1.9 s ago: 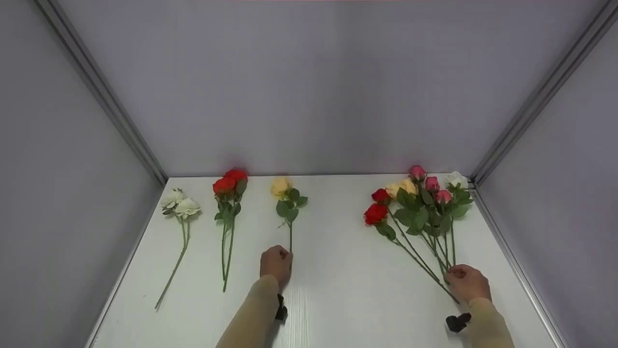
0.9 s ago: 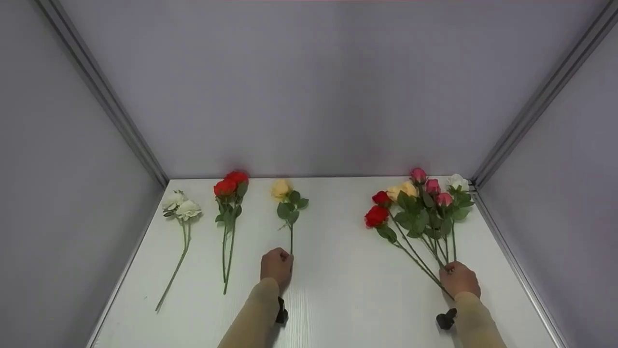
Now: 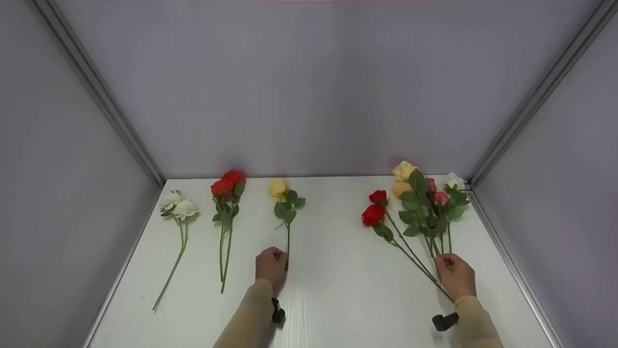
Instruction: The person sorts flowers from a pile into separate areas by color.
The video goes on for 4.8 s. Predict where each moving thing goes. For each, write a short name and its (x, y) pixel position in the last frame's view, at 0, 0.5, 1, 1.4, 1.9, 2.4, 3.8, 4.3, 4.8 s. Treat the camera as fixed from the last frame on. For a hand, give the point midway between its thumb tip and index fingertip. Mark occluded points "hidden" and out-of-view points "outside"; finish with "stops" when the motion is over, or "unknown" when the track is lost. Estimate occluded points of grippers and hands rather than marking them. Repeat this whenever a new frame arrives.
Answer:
yellow rose with leafy stem: (421, 214) (414, 207) (382, 202) (345, 208) (330, 217) (304, 204) (290, 209) stops
left hand: (284, 255) (306, 259) (340, 268) (355, 266) (352, 273) (321, 254) (287, 245) stops
right hand: (436, 258) (417, 251) (388, 258) (362, 270) (349, 280) (350, 286) (363, 292) (386, 279) (430, 252)

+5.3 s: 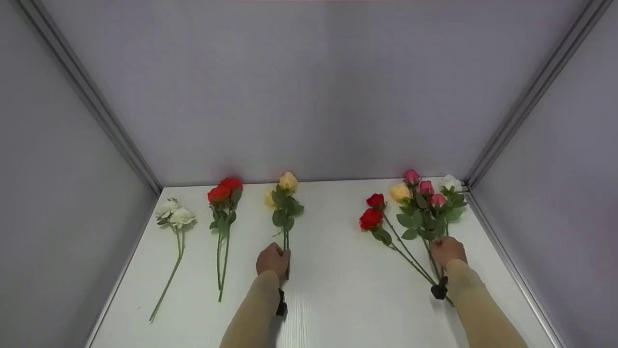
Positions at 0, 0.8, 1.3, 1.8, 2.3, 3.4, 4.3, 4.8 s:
pink rose with bare stem: (432, 221) (432, 220) (431, 218) (435, 217) (433, 213) (347, 210) (332, 219) (328, 224)
left hand: (284, 253) (286, 255) (282, 254) (281, 253) (282, 252) (351, 250) (340, 256) (336, 255)
right hand: (434, 247) (429, 249) (431, 247) (435, 246) (434, 238) (352, 252) (373, 265) (442, 255)

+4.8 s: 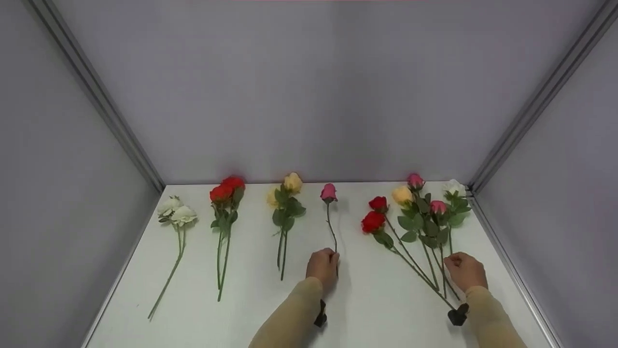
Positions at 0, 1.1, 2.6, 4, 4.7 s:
white rose with leafy stem: (451, 220) (454, 222) (457, 224) (465, 224) (466, 225)
right hand: (444, 260) (453, 268) stops

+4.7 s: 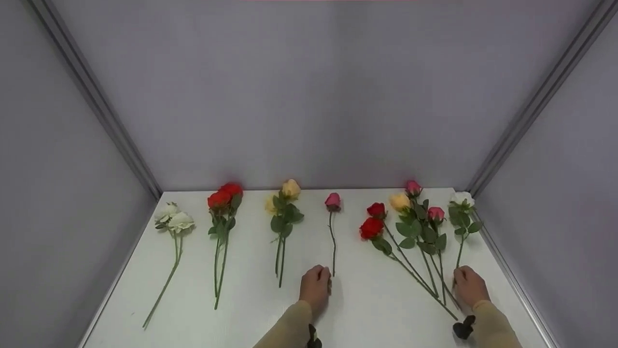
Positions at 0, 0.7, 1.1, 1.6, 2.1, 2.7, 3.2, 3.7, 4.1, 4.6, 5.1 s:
white rose with leafy stem: (463, 231) (435, 198) (393, 192) (351, 207) (344, 214) (345, 213) (331, 212) (295, 202) (227, 197) (175, 211) (175, 233)
left hand: (328, 273) (341, 265) (357, 265) (363, 270) (360, 277) (360, 280) (343, 273) (294, 262) (225, 252) (165, 260) (156, 275)
right hand: (455, 271) (422, 258) (388, 268) (362, 285) (358, 292) (358, 292) (375, 283) (414, 278) (425, 283) (428, 286) (429, 286)

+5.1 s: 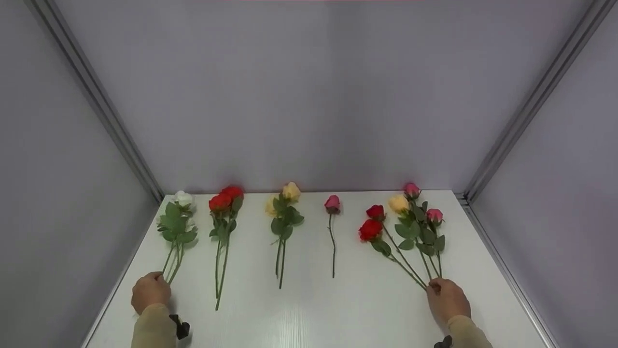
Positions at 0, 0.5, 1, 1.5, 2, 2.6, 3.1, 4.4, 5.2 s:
large red rose with long stem: (400, 264) (400, 264) (400, 264) (400, 264) (400, 264) (401, 259) (401, 254) (373, 257) (384, 254)
left hand: (158, 277) (158, 283) (158, 285) (159, 286) (158, 286) (154, 278) (176, 255) (295, 276) (338, 308)
right hand: (428, 287) (427, 288) (426, 289) (426, 292) (426, 290) (427, 288) (424, 282) (374, 284) (347, 295)

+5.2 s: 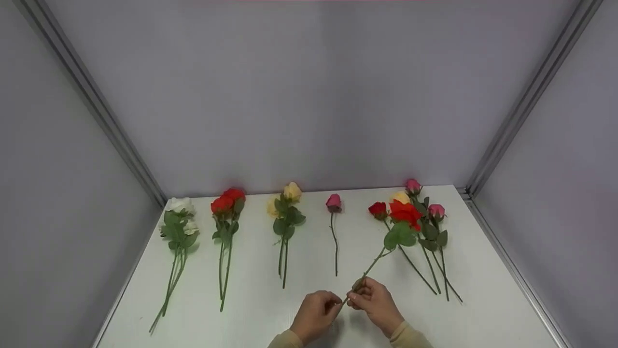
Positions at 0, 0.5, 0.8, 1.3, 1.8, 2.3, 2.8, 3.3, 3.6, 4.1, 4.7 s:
large red rose with long stem: (384, 250) (384, 252) (386, 256) (364, 245) (294, 227) (240, 225) (219, 236) stops
left hand: (340, 305) (339, 309) (336, 306) (316, 291) (265, 272) (224, 269) (210, 275) (212, 263) (215, 268) (216, 271) (210, 271)
right hand: (349, 292) (347, 294) (347, 292) (366, 281) (416, 271) (419, 278) stops

